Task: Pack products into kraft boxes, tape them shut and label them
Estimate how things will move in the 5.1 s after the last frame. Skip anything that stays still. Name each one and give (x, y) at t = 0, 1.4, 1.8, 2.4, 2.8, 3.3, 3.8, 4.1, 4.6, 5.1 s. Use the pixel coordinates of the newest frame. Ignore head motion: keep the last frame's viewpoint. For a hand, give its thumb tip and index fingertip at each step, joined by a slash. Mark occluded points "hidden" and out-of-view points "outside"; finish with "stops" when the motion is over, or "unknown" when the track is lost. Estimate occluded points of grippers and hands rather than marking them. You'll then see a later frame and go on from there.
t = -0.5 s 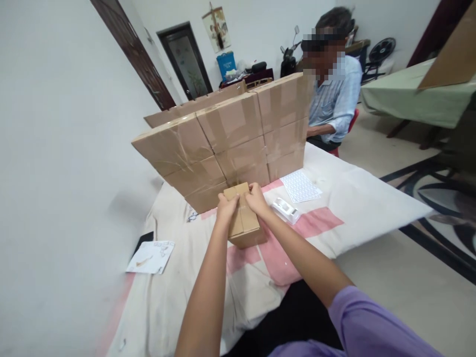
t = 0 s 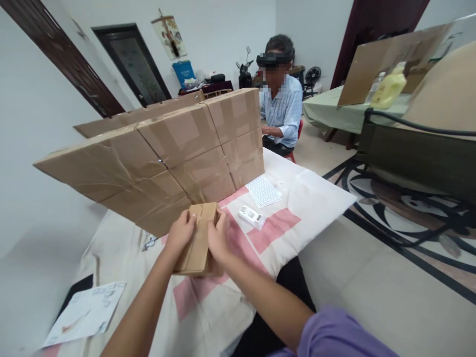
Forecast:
taped kraft box: (199, 241) hidden (187, 253) (190, 246) (195, 250) (184, 249) stops
right hand: (210, 224)/(215, 213) (270, 198)/(271, 192) (261, 202)/(268, 192) (263, 201)/(266, 194) (267, 197)/(269, 191) (283, 181)/(280, 179) (281, 180)/(278, 180) (281, 179)/(278, 178) (278, 182)/(276, 182) (281, 184)/(280, 185)

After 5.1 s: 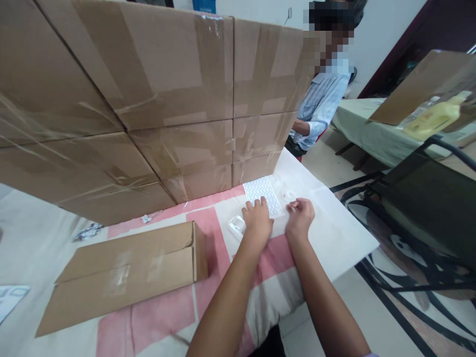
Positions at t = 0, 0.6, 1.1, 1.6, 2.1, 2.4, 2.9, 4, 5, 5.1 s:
left hand: (271, 219)/(263, 198) (268, 203)/(270, 203) (277, 207)/(276, 203) (275, 206)/(276, 201) (276, 204)/(277, 202) (276, 204)/(279, 201) (268, 200)/(271, 204) (301, 225)/(298, 227) (296, 226)/(289, 223) (293, 223)/(288, 221)
right hand: (298, 201)/(295, 201) (290, 194)/(285, 197) (283, 204)/(286, 190) (276, 204)/(280, 187) (278, 201)/(285, 190) (278, 201)/(286, 189) (279, 205)/(284, 192) (258, 203)/(256, 193) (252, 189)/(257, 182) (251, 188)/(256, 183)

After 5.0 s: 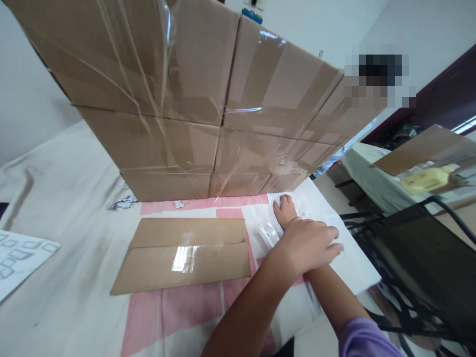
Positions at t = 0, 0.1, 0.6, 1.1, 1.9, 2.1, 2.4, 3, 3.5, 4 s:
taped kraft box: (184, 254) (184, 254) (184, 254) (184, 254) (184, 254) (184, 254) (184, 254) (176, 264) (175, 275) (174, 277)
small white label sticker: hidden hidden hidden hidden (302, 343) (289, 324) (252, 286) hidden hidden hidden
left hand: (343, 246)/(331, 242) (338, 243)/(328, 240) (333, 237)/(323, 234) (325, 228)/(316, 238) (301, 338)/outside outside (111, 323)/(101, 347) (111, 275)/(103, 290) (116, 271)/(124, 251) (113, 268)/(118, 257)

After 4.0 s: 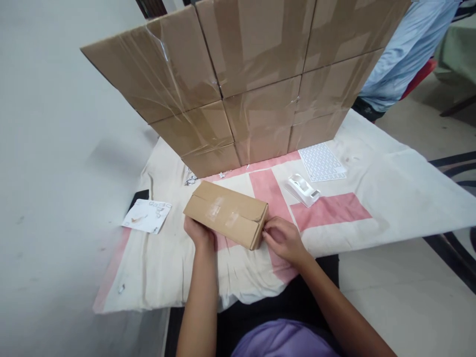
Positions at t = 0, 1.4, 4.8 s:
left hand: (194, 209)/(195, 205) (193, 210)/(194, 205) (175, 166)/(169, 164)
right hand: (265, 232)/(264, 230) (263, 232)/(265, 226) (159, 170)/(154, 168)

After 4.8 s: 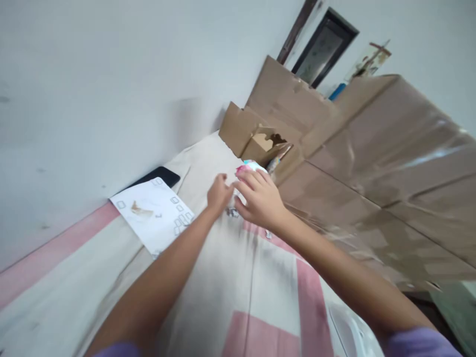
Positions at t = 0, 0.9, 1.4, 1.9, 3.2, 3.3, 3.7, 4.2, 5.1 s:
kraft box with notched flaps: (237, 129) (228, 144) (208, 150) (208, 152) (224, 183) (191, 278) (183, 347) outside outside
purple tissue pack: hidden hidden hidden hidden (211, 242) (232, 286) (243, 276) (363, 300) (255, 299)
left hand: (232, 183)/(227, 175) (225, 173)/(209, 164) (218, 173)/(189, 158) (214, 176)/(182, 164) (226, 306)/(113, 250) outside outside outside unknown
right hand: (240, 192)/(235, 184) (193, 115)/(200, 86) (221, 94)/(220, 70) unknown

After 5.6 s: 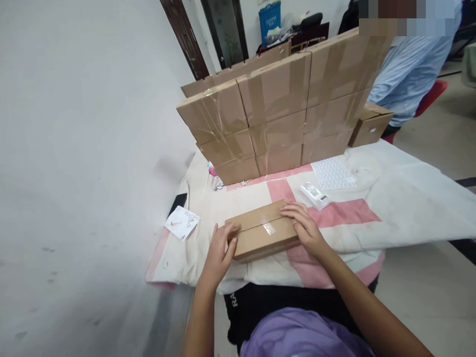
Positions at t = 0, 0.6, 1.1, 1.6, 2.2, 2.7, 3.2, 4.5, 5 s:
kraft box with notched flaps: (262, 231) (265, 221) (257, 204) (250, 204) stops
left hand: (234, 241)/(234, 223) (263, 245)/(257, 219) (255, 219)/(252, 203) (334, 202)/(336, 182) (326, 200)/(309, 178) (326, 198)/(310, 177) stops
right hand: (293, 222)/(281, 212) (293, 218)/(279, 215) (332, 193)/(326, 197) (329, 191)/(329, 190) (318, 189)/(317, 193) (316, 192)/(317, 196) (323, 198)/(328, 206) (321, 201)/(330, 211) (321, 201)/(329, 210)

